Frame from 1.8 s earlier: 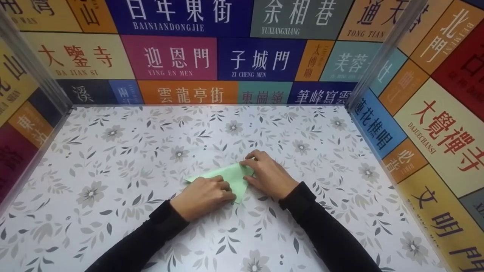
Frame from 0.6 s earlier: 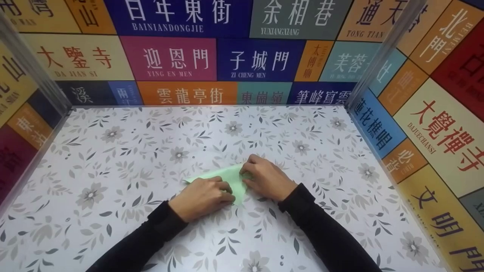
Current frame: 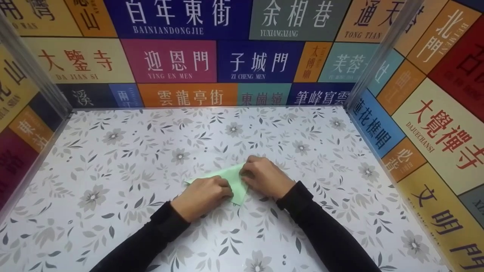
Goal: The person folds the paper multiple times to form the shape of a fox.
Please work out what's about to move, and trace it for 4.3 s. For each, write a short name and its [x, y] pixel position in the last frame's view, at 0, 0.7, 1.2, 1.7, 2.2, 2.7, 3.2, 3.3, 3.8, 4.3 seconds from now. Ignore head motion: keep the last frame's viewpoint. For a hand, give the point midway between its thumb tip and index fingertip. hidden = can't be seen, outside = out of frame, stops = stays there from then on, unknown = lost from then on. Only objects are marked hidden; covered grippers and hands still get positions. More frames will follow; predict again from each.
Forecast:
right hand: [246, 173] [238, 163] [237, 165] [231, 164] [237, 160] [243, 157] [257, 153] [260, 152] [267, 150] [253, 156]

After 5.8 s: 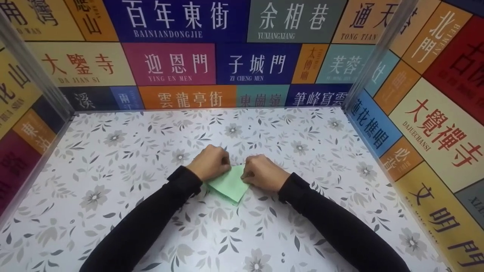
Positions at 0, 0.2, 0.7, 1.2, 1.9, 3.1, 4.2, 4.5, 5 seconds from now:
left hand: [233, 164] [233, 162] [233, 162] [231, 163] [219, 165] [192, 170] [212, 167] [219, 167] [226, 166]

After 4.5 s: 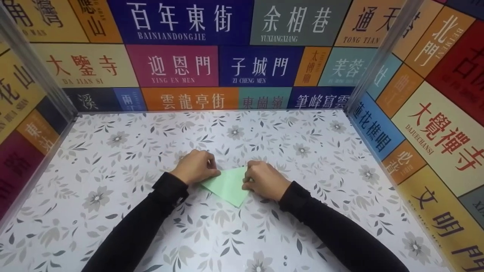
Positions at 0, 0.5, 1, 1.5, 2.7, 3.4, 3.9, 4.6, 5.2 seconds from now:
light green origami paper: [230, 184] [230, 185] [233, 176] [234, 163] [236, 161] [236, 161] [234, 158] [223, 146] [212, 142]
left hand: [221, 168] [228, 168] [232, 159] [235, 151] [240, 149] [239, 147] [233, 144] [217, 136] [205, 131]
right hand: [247, 182] [248, 182] [246, 156] [246, 148] [246, 147] [248, 146] [252, 143] [272, 134] [288, 128]

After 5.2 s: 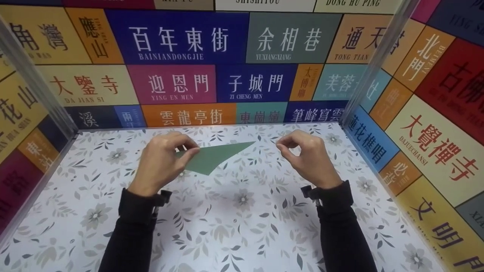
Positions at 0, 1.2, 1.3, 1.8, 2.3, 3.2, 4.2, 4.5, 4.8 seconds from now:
light green origami paper: [210, 157] [231, 171] [233, 171] [234, 172] [235, 177] [235, 175] [243, 166] stops
left hand: [203, 147] [230, 160] [231, 160] [235, 161] [239, 164] [235, 162] [215, 153] [209, 151] [208, 151]
right hand: [283, 142] [249, 160] [248, 160] [248, 163] [247, 165] [250, 164] [262, 157] stops

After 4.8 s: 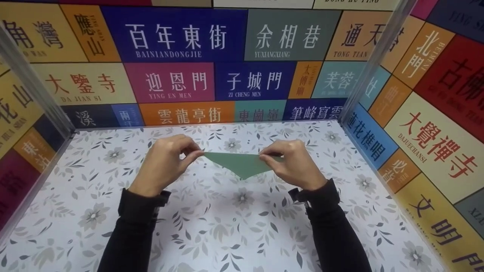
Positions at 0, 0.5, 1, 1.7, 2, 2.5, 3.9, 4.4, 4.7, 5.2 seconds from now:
light green origami paper: [244, 163] [243, 165] [239, 171] [237, 182] [236, 186] [236, 191] [236, 195] [231, 195] stops
left hand: [207, 150] [211, 152] [221, 159] [226, 164] [225, 170] [223, 178] [229, 191] stops
right hand: [265, 154] [263, 155] [256, 159] [253, 164] [254, 166] [256, 172] [251, 178] [242, 199] [242, 209] [241, 209]

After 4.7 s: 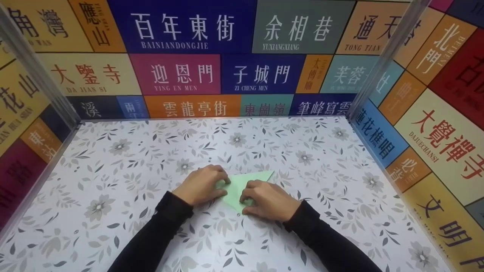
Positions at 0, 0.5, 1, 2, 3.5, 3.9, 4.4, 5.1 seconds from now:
right hand: [247, 204] [246, 205] [246, 204] [246, 200] [244, 180] [242, 175] stops

